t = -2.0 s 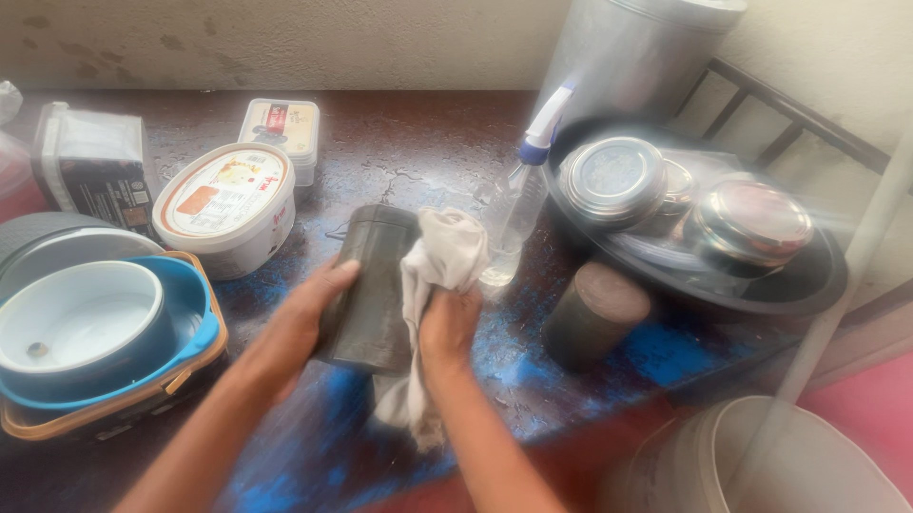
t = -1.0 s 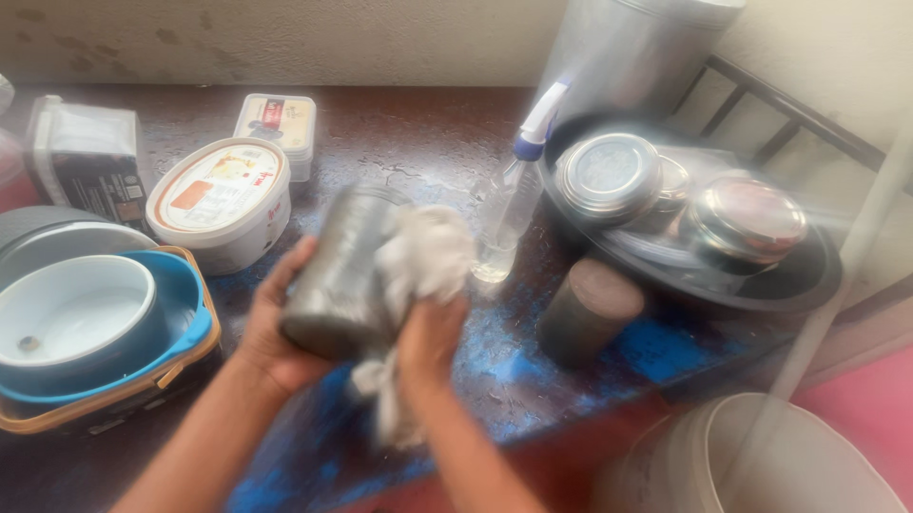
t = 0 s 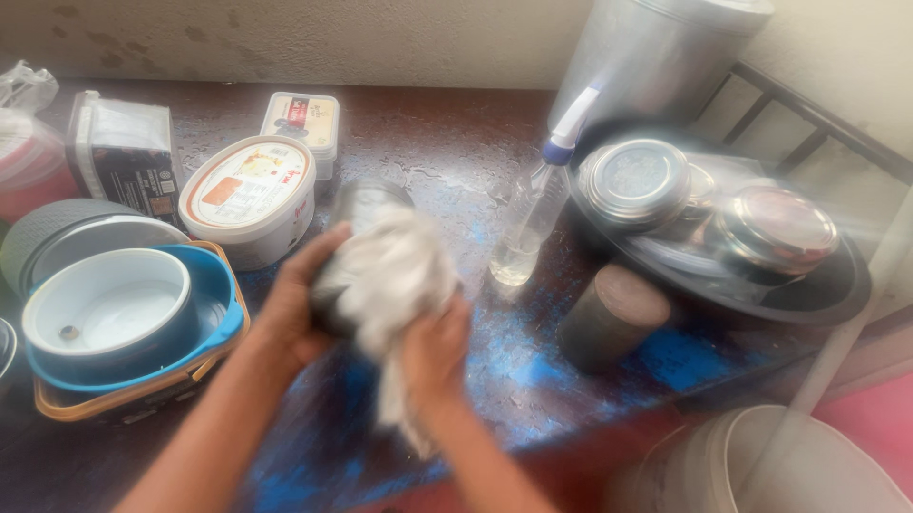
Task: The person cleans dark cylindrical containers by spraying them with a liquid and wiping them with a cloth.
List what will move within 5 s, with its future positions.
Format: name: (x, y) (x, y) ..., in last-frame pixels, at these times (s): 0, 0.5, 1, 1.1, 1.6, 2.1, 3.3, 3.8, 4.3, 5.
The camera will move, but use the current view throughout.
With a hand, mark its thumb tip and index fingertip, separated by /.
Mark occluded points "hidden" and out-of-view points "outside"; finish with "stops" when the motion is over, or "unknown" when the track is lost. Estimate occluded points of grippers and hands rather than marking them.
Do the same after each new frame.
dark metal cylindrical container: (354, 249) (337, 249) (347, 256) (368, 268) (373, 273) (389, 265) (378, 287) (380, 262) (371, 297) (379, 278)
white wiping cloth: (394, 285) (375, 295) (409, 297) (438, 281) (437, 267) (464, 263) (475, 264) (461, 327) (431, 285) (433, 301)
left hand: (350, 236)/(377, 249) (307, 240)/(373, 244) (297, 240)/(349, 240) (312, 251)/(368, 260) (355, 251)/(393, 269) (325, 246)/(385, 251) (322, 274)/(378, 278) (372, 333)/(365, 206) (374, 320)/(395, 249) (347, 314)/(402, 259)
right hand: (437, 285)/(431, 279) (389, 316)/(378, 303) (415, 301)/(408, 290) (431, 284)/(421, 276) (444, 261)/(434, 247) (465, 268)/(447, 245) (464, 259)/(429, 258) (495, 299)/(471, 283) (429, 292)/(459, 268) (403, 330)/(397, 291)

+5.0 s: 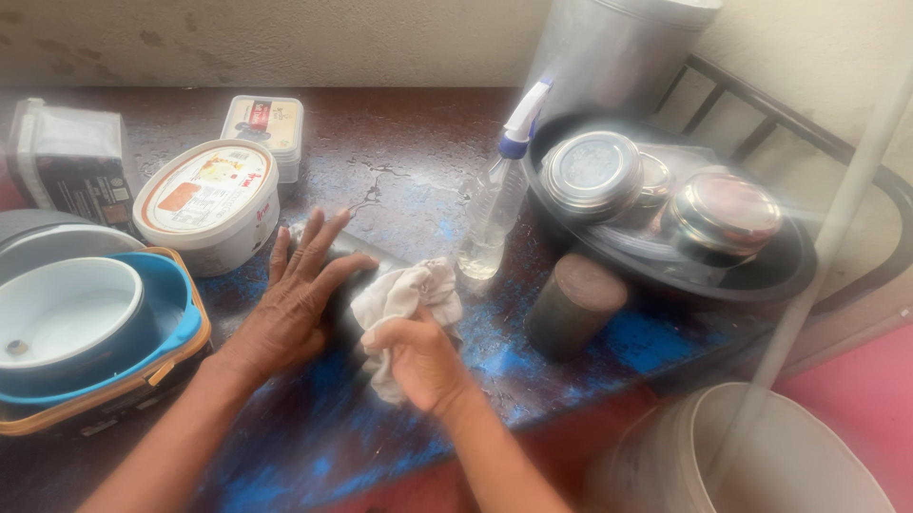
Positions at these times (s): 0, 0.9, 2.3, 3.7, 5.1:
dark metal cylindrical container: (351, 282) (325, 260) (379, 275) (388, 263) (355, 250)
white wiping cloth: (404, 302) (374, 302) hidden hidden (367, 322)
left hand: (320, 319)/(373, 262) (293, 228)/(296, 219) (357, 259)/(370, 240) (344, 255)/(330, 197) (334, 217)/(352, 213)
right hand: (374, 333)/(368, 294) (373, 300)/(371, 283) (368, 278)/(344, 266) (385, 259)/(363, 250) (363, 321)/(349, 315)

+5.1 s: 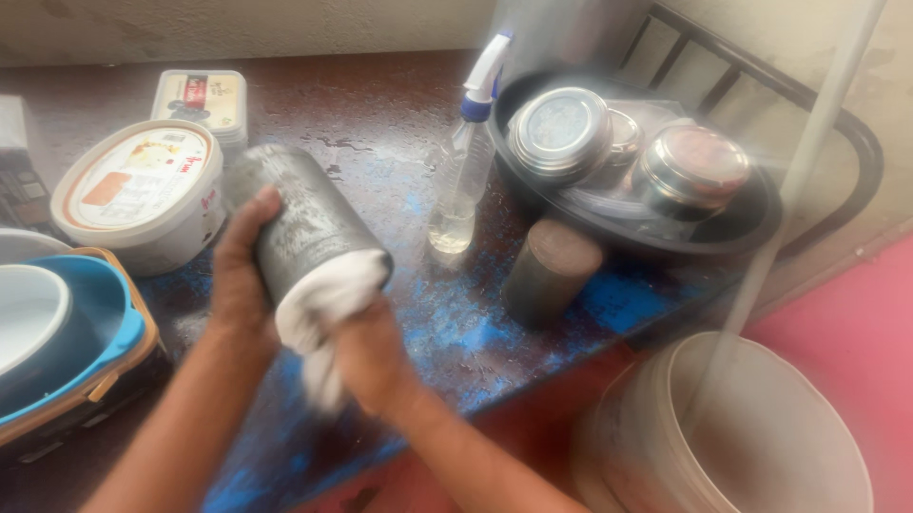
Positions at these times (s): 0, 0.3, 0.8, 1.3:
dark metal cylindrical container: (304, 231) (324, 207) (297, 233) (260, 218)
white wiping cloth: (325, 306) (335, 319) (305, 314) (411, 282)
left hand: (274, 195)/(298, 191) (245, 206)/(269, 192) (295, 237)/(308, 241) (248, 212)/(272, 202)
right hand: (321, 306)/(305, 301) (343, 273)/(320, 256) (306, 283)/(292, 283) (413, 239)/(387, 235)

